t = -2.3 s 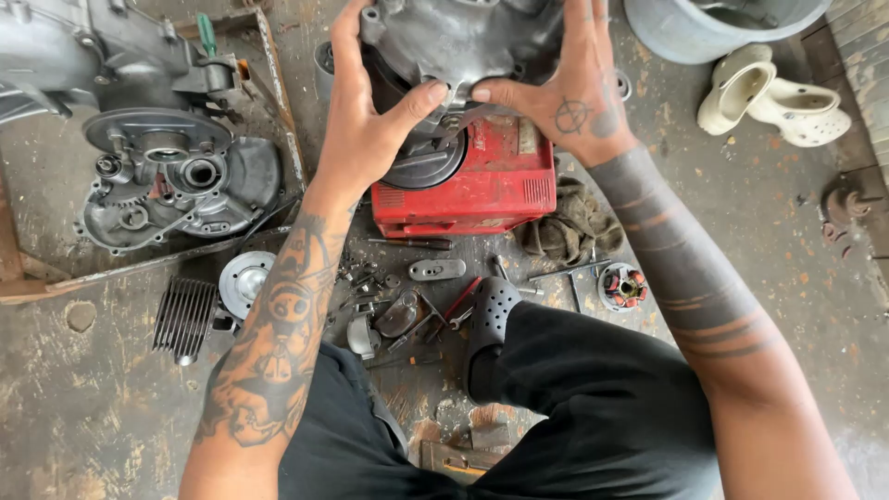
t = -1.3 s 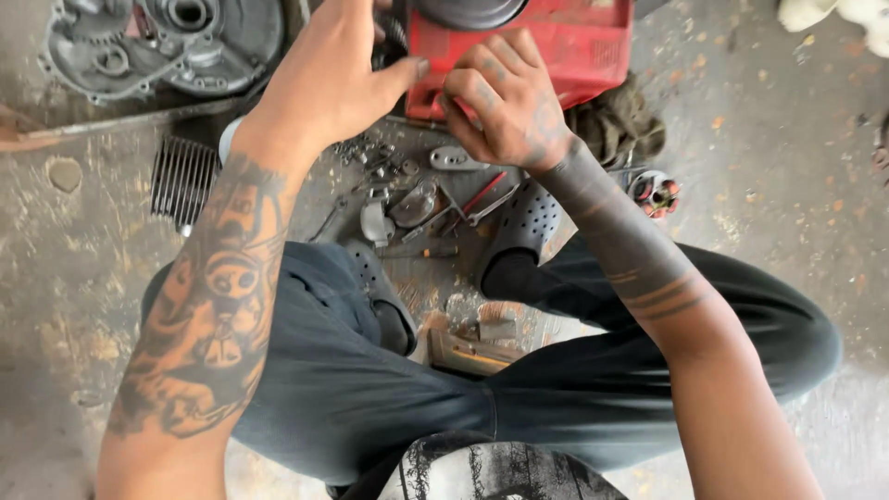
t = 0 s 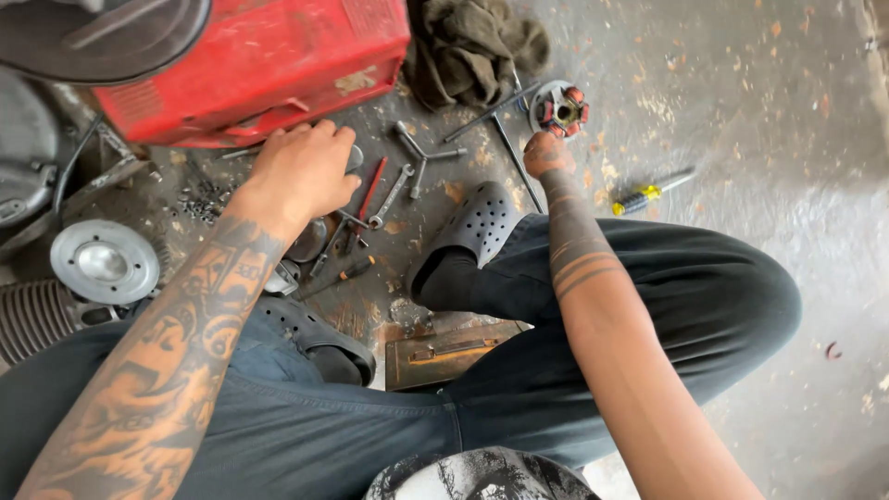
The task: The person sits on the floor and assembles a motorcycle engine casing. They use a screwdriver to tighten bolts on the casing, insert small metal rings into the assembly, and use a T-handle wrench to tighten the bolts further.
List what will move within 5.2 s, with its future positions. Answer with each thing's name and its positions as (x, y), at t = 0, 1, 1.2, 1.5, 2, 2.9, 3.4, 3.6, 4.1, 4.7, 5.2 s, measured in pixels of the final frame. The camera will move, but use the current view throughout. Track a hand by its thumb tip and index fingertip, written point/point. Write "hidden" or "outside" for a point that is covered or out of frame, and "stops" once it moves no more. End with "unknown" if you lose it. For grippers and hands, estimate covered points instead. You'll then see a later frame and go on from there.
grey metal engine casing: (90, 25) (90, 25) (90, 25) (90, 25) (90, 25) outside outside outside outside outside outside
yellow and black screwdriver: (649, 193) (658, 195) (649, 200) (628, 200) (697, 51) hidden hidden hidden hidden hidden hidden
left hand: (351, 178)/(341, 143) (441, 160)/(444, 120) (471, 173)/(485, 134) (514, 185)/(549, 145) (536, 109)/(578, 36) outside outside outside outside outside outside
right hand: (534, 148)/(526, 153) (617, 198)/(636, 200) (614, 202)/(631, 198) (607, 193)/(619, 189) (637, 87)/(703, 57) unknown

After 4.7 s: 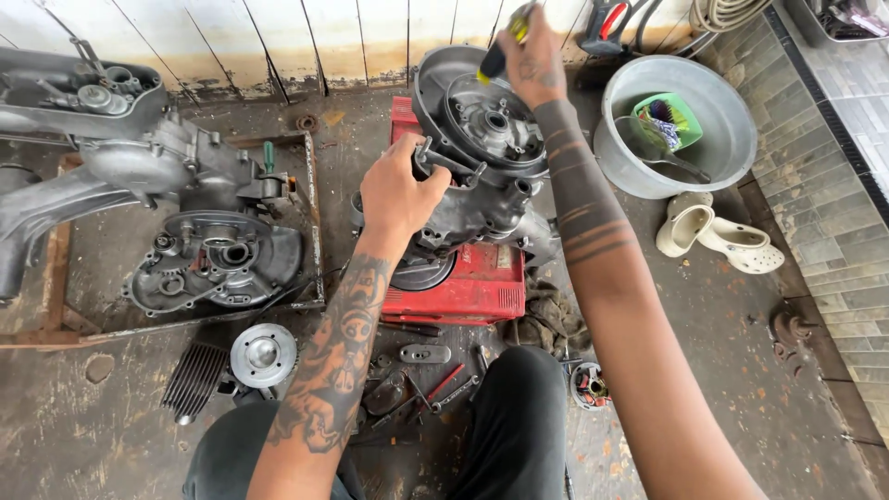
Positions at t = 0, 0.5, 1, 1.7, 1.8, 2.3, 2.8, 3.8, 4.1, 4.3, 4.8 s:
grey metal engine casing: (476, 167) (479, 172) (474, 175) (485, 175) (487, 172) (485, 175) (484, 181) (449, 196) (452, 210) (444, 209) (478, 182)
yellow and black screwdriver: (514, 33) (526, 43) (569, 186) (578, 118) (590, 97) (581, 106) (643, 132) (449, 129) (417, 144) (416, 156) (502, 39)
left hand: (438, 174)/(423, 148) (433, 167)/(427, 155) (432, 170)/(429, 156) (436, 169)/(434, 153) (435, 170)/(433, 153) (432, 168)/(432, 153) (432, 169)/(432, 156) (424, 235)/(396, 181) (425, 237)/(397, 184) (417, 237)/(396, 183) (454, 176)/(434, 147)
right hand: (504, 35)/(519, 24) (532, 37)/(533, 15) (520, 209)/(534, 174) (559, 122)/(578, 97) (552, 112)/(573, 86) (560, 118)/(581, 88) (615, 140)/(631, 112) (427, 145)/(438, 101) (394, 151)/(404, 115) (403, 162)/(412, 129) (489, 40)/(503, 11)

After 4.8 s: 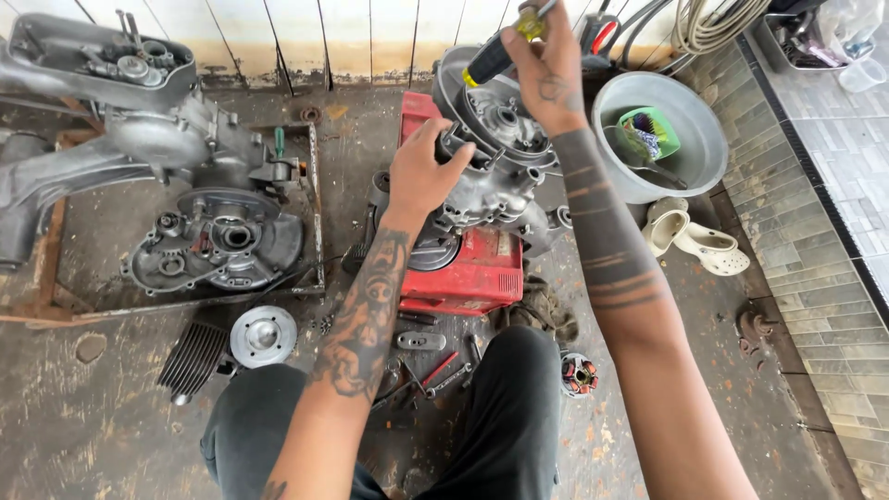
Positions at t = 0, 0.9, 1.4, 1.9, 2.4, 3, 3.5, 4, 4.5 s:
grey metal engine casing: (489, 160) (498, 151) (506, 152) (502, 152) (504, 149) (496, 152) (458, 165) (438, 175) (427, 161)
yellow and black screwdriver: (524, 29) (553, 20) (548, 54) (606, 72) (606, 103) (528, 165) (527, 164) (470, 125) (420, 65)
left hand: (468, 154)/(449, 127) (454, 148)/(449, 130) (454, 148)/(452, 129) (452, 147)/(449, 128) (455, 142)/(455, 128) (456, 143)/(452, 128) (390, 196)/(366, 160) (423, 193)/(370, 169) (415, 176)/(386, 162)
right hand: (512, 29)/(526, 4) (544, 20)/(559, 4) (531, 57)/(546, 35) (586, 73)/(594, 66) (592, 108)/(603, 80) (506, 177)/(521, 145) (502, 177)/(518, 142) (451, 136)/(458, 98) (401, 72)/(416, 43)

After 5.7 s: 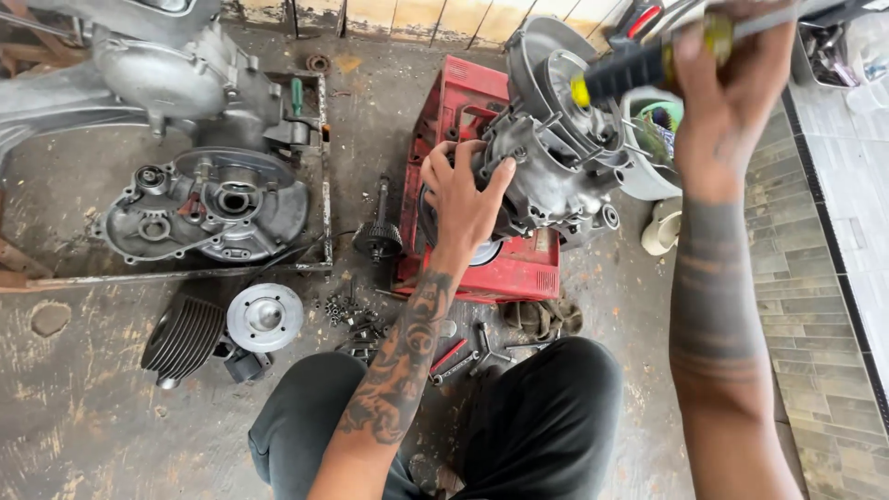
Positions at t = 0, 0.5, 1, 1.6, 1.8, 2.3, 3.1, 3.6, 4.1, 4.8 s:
grey metal engine casing: (553, 146) (558, 151) (559, 154) (563, 164) (583, 146) (627, 146) (676, 258) stops
yellow and black screwdriver: (694, 51) (633, 181) (619, 186) (761, 186) outside (667, 173) (657, 279) (496, 358) (468, 366) (519, 340)
left hand: (510, 167)/(483, 149) (511, 157)/(487, 157) (504, 153)/(486, 156) (497, 163)/(483, 155) (501, 158)/(486, 145) (554, 144)/(507, 112) (630, 316)/(626, 276) (489, 359)/(478, 333) (469, 328)/(459, 311) (562, 74)/(552, 34)
right hand: (672, 40)/(709, 1) (634, 161)/(686, 141) (584, 179)/(612, 150) (711, 166)/(751, 141) (828, 159)/(855, 139) (638, 165)/(635, 158) (661, 261)/(642, 254) (509, 343)/(505, 344) (486, 349)/(483, 356) (685, 148)/(686, 139)

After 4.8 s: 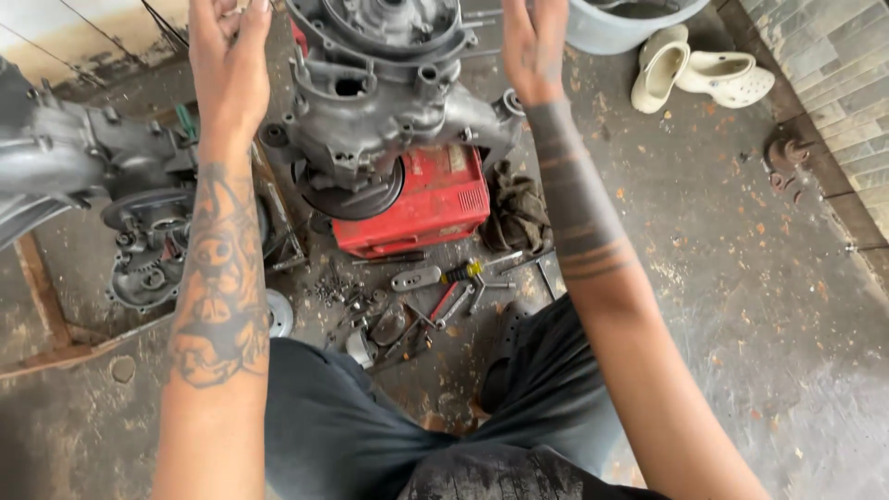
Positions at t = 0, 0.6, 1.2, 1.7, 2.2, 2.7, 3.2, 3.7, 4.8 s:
grey metal engine casing: (382, 76) (382, 76) (391, 69) (391, 87) (392, 95) (407, 98) (406, 68) (374, 57) (436, 71)
left hand: (261, 10)/outside outside (293, 46)/(311, 71) (324, 31)/(339, 66) (344, 46)/(346, 76) (369, 61)/(364, 63) (321, 62)/(329, 51) (295, 84)/(292, 71) (363, 116)/(363, 58)
right hand: outside (433, 4)/outside (463, 20)/(514, 18) (456, 44)/(445, 59) (457, 55)/(457, 72) (481, 76)/(480, 90) (492, 74)/(489, 29) (462, 71)/(484, 15) (485, 125)/(507, 89)

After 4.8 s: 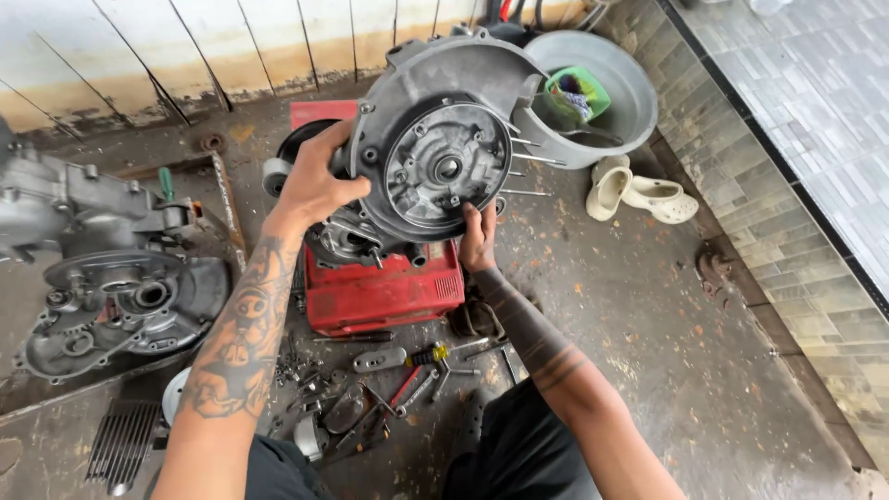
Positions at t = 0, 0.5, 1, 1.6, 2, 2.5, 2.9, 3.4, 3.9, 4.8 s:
grey metal engine casing: (424, 160) (422, 182) (424, 187) (433, 186) (429, 197) (426, 224) (428, 216) stops
left hand: (365, 191)/(372, 144) (365, 216)/(381, 166) (367, 246)/(378, 179) (355, 248)/(370, 195) (345, 269)/(335, 223) (266, 328)/(259, 340) (161, 415)/(200, 365) outside/(87, 493) (110, 468)/(99, 440) (299, 372)/(295, 358)
right hand: (464, 208)/(484, 181) (459, 235)/(468, 211) (459, 253)/(456, 237) (461, 257)/(460, 239) (454, 253)/(449, 242) (443, 286)/(458, 267) (406, 386)/(406, 361) (266, 413)/(258, 388) (313, 364)/(306, 356) (319, 348)/(316, 341)

